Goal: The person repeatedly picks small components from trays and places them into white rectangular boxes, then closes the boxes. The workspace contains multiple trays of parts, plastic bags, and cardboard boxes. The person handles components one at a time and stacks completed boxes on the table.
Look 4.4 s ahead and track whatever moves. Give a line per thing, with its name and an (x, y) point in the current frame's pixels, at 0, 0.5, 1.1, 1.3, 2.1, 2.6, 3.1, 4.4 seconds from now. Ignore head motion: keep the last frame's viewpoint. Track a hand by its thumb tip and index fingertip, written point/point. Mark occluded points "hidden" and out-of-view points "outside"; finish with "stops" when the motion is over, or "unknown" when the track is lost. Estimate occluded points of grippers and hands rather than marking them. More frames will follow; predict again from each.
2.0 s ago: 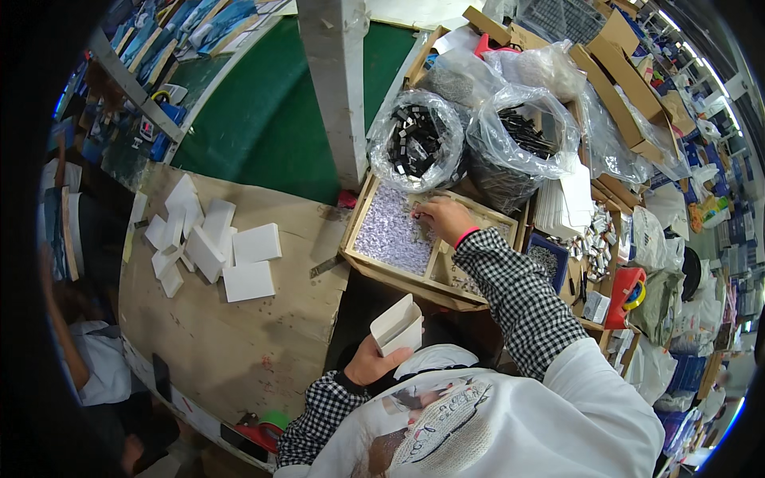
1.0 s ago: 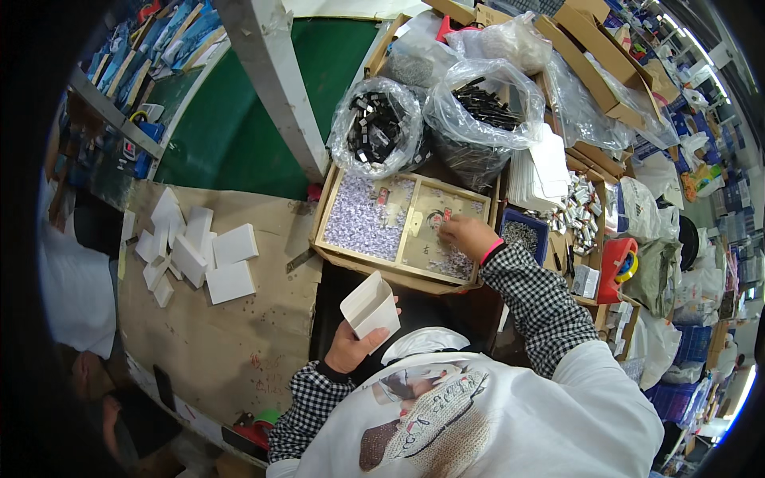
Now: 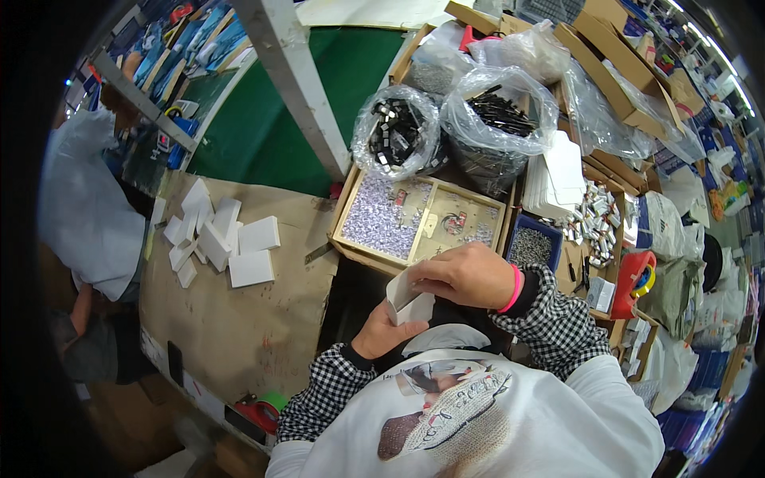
white rectangular box: (410, 300) (457, 320) (470, 331) (467, 321) (451, 328) (459, 332) (491, 338) (514, 345)
left hand: (426, 330)/(423, 287) (427, 343)/(471, 297) (458, 322)/(478, 318) (451, 302)/(474, 295) (426, 306)/(431, 298) (452, 316)/(458, 289) (489, 338)/(483, 282) (495, 335)/(505, 322)
right hand: (422, 290)/(414, 276) (489, 318)/(491, 295) (497, 330)/(497, 316) (491, 310)/(493, 306) (482, 312)/(470, 309) (477, 320)/(465, 304) (510, 331)/(505, 318) (531, 337)/(529, 325)

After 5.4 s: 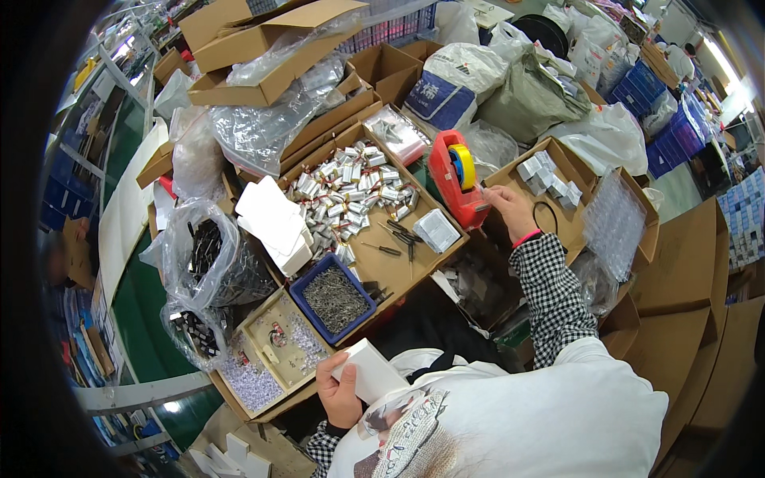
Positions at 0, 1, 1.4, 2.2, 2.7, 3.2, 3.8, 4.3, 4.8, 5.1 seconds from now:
white rectangular box: (371, 372) (348, 366) (348, 387) (336, 394) (341, 396) (344, 386) (356, 382) (358, 379) (344, 395) (335, 403)
small black screwdriver: (384, 250) (384, 250) (384, 250) (384, 250) (384, 250) (382, 245) hidden hidden (292, 345) (379, 254)
small black plastic component: hidden hidden hidden hidden hidden hidden hidden hidden (293, 371) (368, 263)
left hand: (351, 368)/(343, 359) (337, 368)/(323, 354) (335, 394)/(321, 381) (321, 413)/(304, 394) (316, 392)/(311, 392) (327, 384)/(314, 379) (339, 382)/(322, 378) (344, 386)/(329, 376) (322, 403)/(308, 394) (308, 406)/(297, 398)
right hand: (487, 191)/(483, 197) (443, 262)/(439, 264) (332, 371)/(329, 354) (315, 394)/(319, 376) (337, 410)/(331, 388) (386, 248)/(391, 241) (384, 274)/(377, 265) (351, 286)/(350, 280) (302, 356)/(298, 348) (371, 249)/(381, 238)

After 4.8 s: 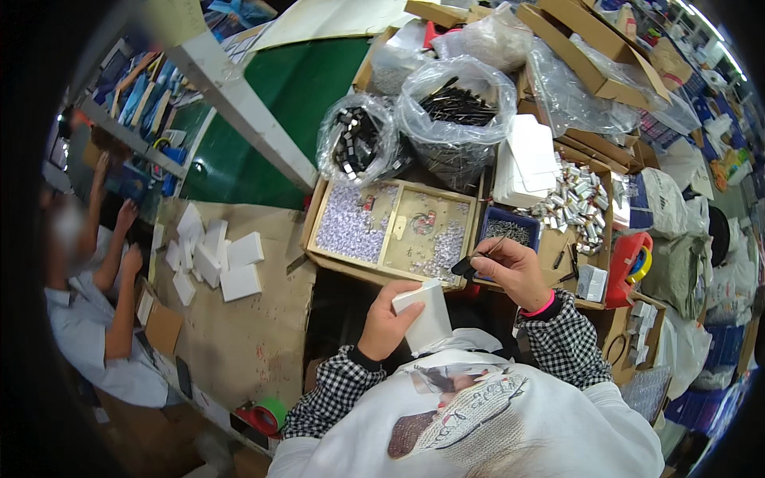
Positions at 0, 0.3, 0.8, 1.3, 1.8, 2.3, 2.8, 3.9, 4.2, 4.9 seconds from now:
white rectangular box: (424, 317) (407, 315) (355, 283) (214, 311) stops
white rectangular box: hidden hidden hidden hidden (533, 150) (526, 184) (444, 261) (485, 264) (508, 259) (488, 286)
small black screwdriver: (490, 250) (564, 258) hidden hidden hidden hidden (550, 260) stops
small black plastic component: (463, 266) (556, 255) hidden hidden hidden hidden (545, 273) stops
left hand: (420, 307)/(415, 289) (401, 297)/(397, 281) (323, 265)/(323, 249) (183, 304)/(167, 308) (252, 284)/(249, 278) (341, 271)/(345, 252) (464, 326)/(455, 235) (483, 289)/(463, 245) (519, 289)/(502, 252) (476, 301)/(453, 249)
right hand: (477, 263)/(474, 254) (560, 249)/(567, 249) (555, 260)/(556, 257) (537, 229)/(537, 224) (537, 168)/(561, 158) (555, 205)/(548, 203) (477, 265)/(477, 248) (490, 293)/(478, 269) (518, 285)/(507, 264) (511, 283)/(514, 241)

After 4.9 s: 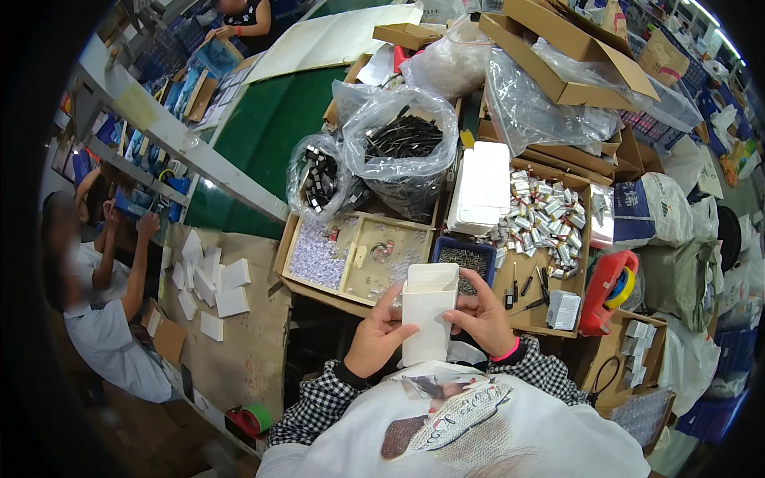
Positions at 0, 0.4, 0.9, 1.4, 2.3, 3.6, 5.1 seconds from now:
white rectangular box: (428, 315) (397, 327) (360, 339) (354, 348) (360, 324) (377, 343) (425, 344)
left hand: (416, 330)/(395, 280) (382, 330)/(376, 295) (341, 321)/(342, 301) (338, 326)/(339, 316) (384, 338)/(340, 283) (388, 352)/(370, 299) (420, 322)/(425, 312)
right hand: (449, 314)/(458, 271) (418, 327)/(416, 297) (377, 321)/(373, 293) (375, 328)/(370, 318) (360, 308)/(358, 290) (400, 340)/(400, 318) (607, 319)/(601, 321)

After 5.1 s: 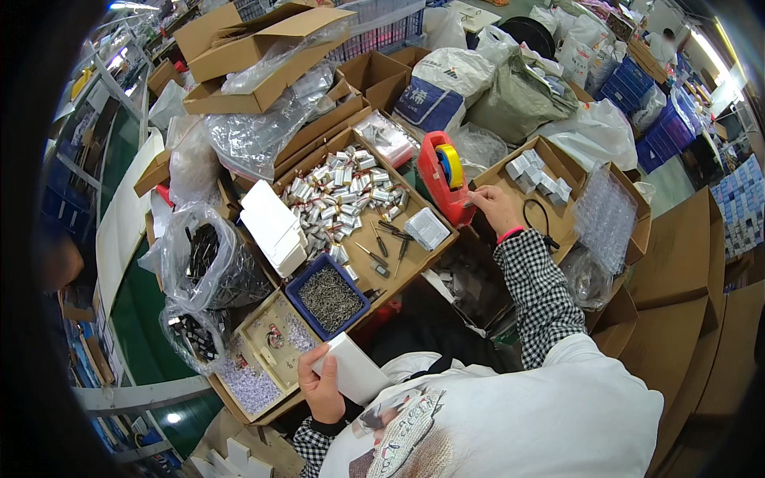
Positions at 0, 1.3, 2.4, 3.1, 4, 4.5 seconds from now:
white rectangular box: (353, 368) (340, 382) (316, 398) (325, 388) (350, 362) (357, 359)
small flat white packet: hidden hidden hidden (396, 249) (424, 230) (411, 214)
left hand: (330, 359)/(325, 349) (329, 378)/(316, 364) (320, 404)/(299, 386) (318, 392)/(289, 374) (383, 391)/(340, 341) (389, 387)/(344, 338)
right hand: (470, 194)/(471, 200) (351, 343)/(344, 321) (309, 387)/(309, 364) (335, 390)/(325, 364) (433, 221)/(422, 216) (415, 199)/(408, 187)

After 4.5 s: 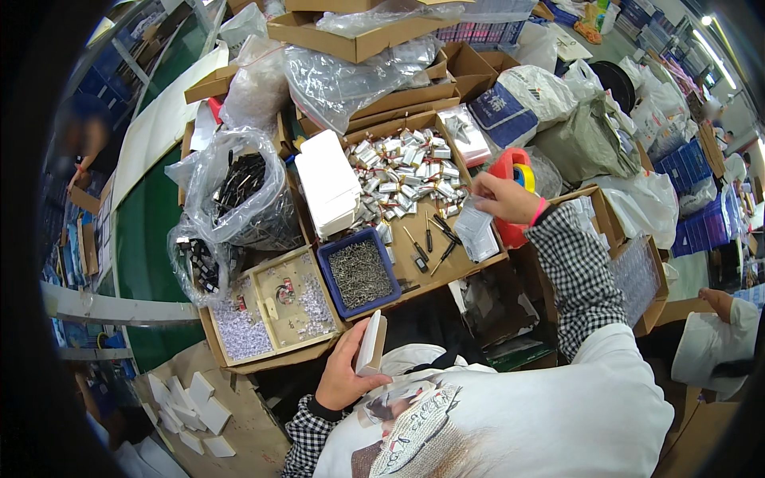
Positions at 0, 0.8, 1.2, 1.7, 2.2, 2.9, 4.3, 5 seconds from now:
white rectangular box: (372, 345) (343, 356) (342, 361) (330, 372) (316, 370) (341, 357) (301, 374) (280, 394)
small black screwdriver: (417, 246) (417, 246) (417, 246) (417, 246) (417, 246) (430, 232) hidden hidden
small flat white packet: (472, 220) (424, 189) (311, 349) (311, 353) hidden hidden hidden hidden
left hand: (395, 383)/(366, 321) (325, 381)/(355, 333) (311, 367)/(357, 340) (297, 384)/(347, 353) (282, 385)/(331, 343) (316, 383)/(353, 330) (304, 395)/(310, 339) (271, 422)/(285, 377)
right hand: (480, 207)/(476, 193) (431, 183)/(432, 173) (352, 325)/(336, 319) (340, 345)/(325, 333) (425, 245)/(431, 238) (432, 261)/(436, 254) (299, 376)/(292, 367) (293, 284)/(297, 278)

